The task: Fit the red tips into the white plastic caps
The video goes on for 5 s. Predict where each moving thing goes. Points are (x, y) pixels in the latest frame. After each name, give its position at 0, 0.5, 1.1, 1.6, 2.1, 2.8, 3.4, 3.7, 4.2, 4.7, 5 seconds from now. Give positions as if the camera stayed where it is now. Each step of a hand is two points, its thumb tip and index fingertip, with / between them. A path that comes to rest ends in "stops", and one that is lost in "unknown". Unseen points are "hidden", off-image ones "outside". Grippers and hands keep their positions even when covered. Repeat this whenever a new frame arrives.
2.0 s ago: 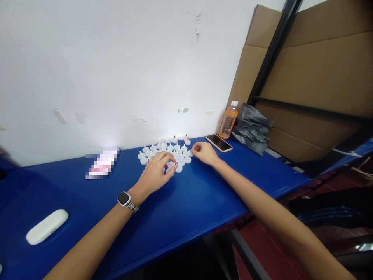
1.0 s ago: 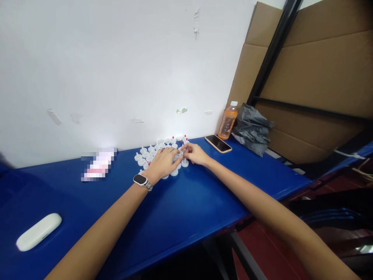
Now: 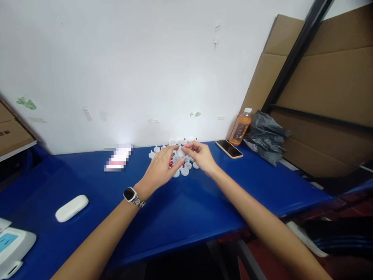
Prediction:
white plastic nozzle cap: (181, 152) (171, 158) (169, 158) (152, 150) (158, 154) (163, 158) (147, 157) (161, 150) hidden hidden hidden
white plastic nozzle cap: (184, 142) (184, 142) (184, 142) (184, 142) (184, 142) (184, 142) (184, 142) (184, 142) (182, 142) (180, 140) (169, 153)
left hand: (183, 159)/(181, 148) (175, 165)/(177, 152) (169, 152)/(171, 160) (146, 141)/(155, 150) (162, 154)/(165, 152) (166, 162)/(165, 155) (140, 166)/(150, 163) (148, 159)/(154, 157) (175, 145)/(177, 146) (176, 145)/(176, 143) (174, 155)/(174, 151)
right hand: (183, 148)/(184, 149) (174, 153)/(179, 165) (173, 153)/(177, 165) (180, 152)/(183, 160) (171, 149)/(171, 155) (166, 155)/(169, 158) (152, 163)/(152, 165) (165, 149)/(165, 152) (186, 141)/(184, 138) (183, 138)/(182, 139) (173, 150)/(172, 151)

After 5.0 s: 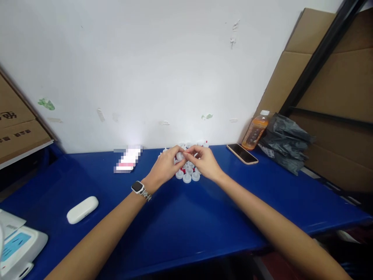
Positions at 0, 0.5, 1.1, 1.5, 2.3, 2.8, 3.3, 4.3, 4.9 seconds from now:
white plastic nozzle cap: (180, 156) (179, 166) (183, 170) (183, 164) (163, 159) (161, 154) (168, 145) hidden hidden
left hand: (186, 158)/(185, 155) (184, 172)/(186, 163) (187, 175)/(188, 164) (186, 166)/(184, 165) (166, 160)/(166, 155) (163, 154)/(165, 151) (158, 160)/(163, 156) (179, 156)/(181, 154) (206, 149)/(207, 149)
right hand: (185, 153)/(184, 155) (184, 161)/(188, 173) (185, 158)/(190, 172) (187, 159)/(191, 174) (176, 162)/(176, 165) (165, 150)/(165, 153) (169, 141)/(169, 142) (205, 141)/(204, 143) (207, 143)/(207, 141)

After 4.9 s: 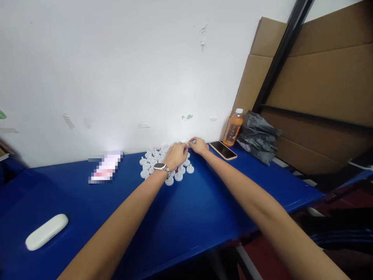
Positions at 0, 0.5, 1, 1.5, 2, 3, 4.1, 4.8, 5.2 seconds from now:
white plastic nozzle cap: (188, 145) (180, 149) (161, 166) (163, 168) (162, 165) (157, 167) (127, 159) (147, 160) (150, 157)
left hand: (187, 150)/(189, 150) (179, 156)/(177, 151) (164, 170)/(164, 162) (167, 174)/(170, 160) (163, 159)/(163, 172) (164, 167)/(163, 168) (129, 149)/(130, 166) (150, 159)/(154, 161) (157, 161)/(152, 147)
right hand: (190, 143)/(190, 142) (182, 144)/(183, 145) (165, 161)/(169, 167) (168, 161)/(171, 173) (167, 163)/(172, 174) (162, 161)/(170, 174) (173, 158)/(178, 170) (155, 159)/(157, 162) (154, 152)/(157, 152)

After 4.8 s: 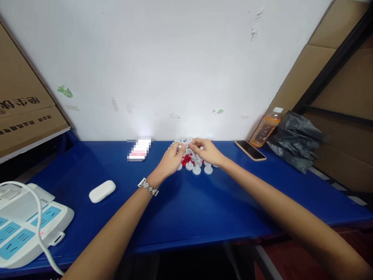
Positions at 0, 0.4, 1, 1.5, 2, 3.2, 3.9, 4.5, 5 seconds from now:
white plastic nozzle cap: (182, 146) (187, 143) (182, 138) hidden hidden hidden hidden hidden hidden
white plastic nozzle cap: hidden hidden hidden hidden (217, 139) (189, 157) (200, 160) (197, 157) (180, 151)
left hand: (185, 146)/(187, 148) (193, 148)/(187, 135) (180, 151)/(179, 153) (182, 154)/(182, 155) (207, 145)/(208, 146) (192, 162)/(196, 155) (199, 166)/(204, 155) (191, 149)/(190, 165) (184, 151)/(180, 151)
right hand: (189, 146)/(189, 150) (191, 139)/(191, 140) (185, 136)/(182, 135) (190, 134)/(188, 133) (218, 138)/(218, 138) (195, 158)/(195, 163) (204, 149)/(206, 164) (202, 155)/(207, 165) (188, 151)/(191, 155)

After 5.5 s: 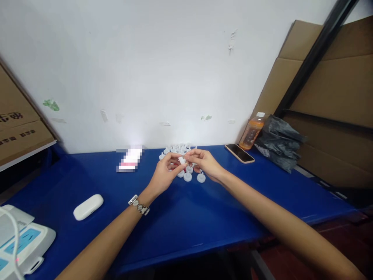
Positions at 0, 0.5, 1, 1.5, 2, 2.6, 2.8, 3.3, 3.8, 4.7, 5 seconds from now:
white plastic nozzle cap: (182, 160) (197, 144) (198, 144) hidden hidden hidden hidden hidden hidden hidden hidden
left hand: (187, 164)/(183, 158) (189, 158)/(188, 157) (189, 161)/(189, 163) (189, 163)/(188, 167) (190, 164)/(189, 168) (190, 164)/(188, 168) (190, 164)/(189, 168) (188, 164)/(187, 169) (191, 150)/(189, 150) (190, 153)/(191, 158) (188, 154)/(189, 159)
right hand: (185, 158)/(185, 159) (201, 141)/(199, 142) (201, 142)/(202, 142) (200, 144)/(200, 142) (201, 144)/(204, 143) (203, 147)/(204, 145) (198, 143)/(203, 144) (199, 144)/(201, 141) (196, 150)/(197, 147) (197, 142)/(195, 143) (197, 141)/(195, 140)

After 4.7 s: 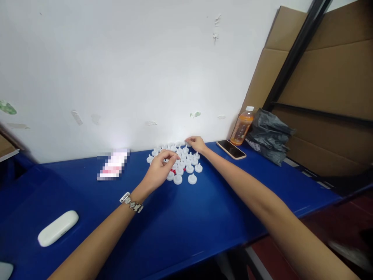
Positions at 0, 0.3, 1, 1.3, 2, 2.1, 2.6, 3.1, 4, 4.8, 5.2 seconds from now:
white plastic nozzle cap: hidden (189, 145) (176, 142) (169, 160) (175, 170) (172, 168) (160, 158) (158, 162) (182, 142) hidden hidden
left hand: (177, 156)/(179, 160) (176, 156)/(178, 161) (172, 156)/(172, 155) (168, 153)/(171, 162) (179, 177)/(177, 172) (177, 174)/(175, 166) (158, 158)/(161, 161) (161, 166)/(161, 160) (168, 167)/(168, 164) (161, 164)/(161, 166) (163, 165)/(164, 167)
right hand: (187, 142)/(186, 142) (188, 141)/(186, 139) (179, 139)/(181, 141) (173, 159)/(175, 161) (175, 162)/(181, 173) (175, 161)/(179, 173) (177, 154)/(181, 169) (168, 164)/(169, 164) (185, 139)/(184, 139) (175, 144)/(176, 140) (172, 144)/(175, 142)

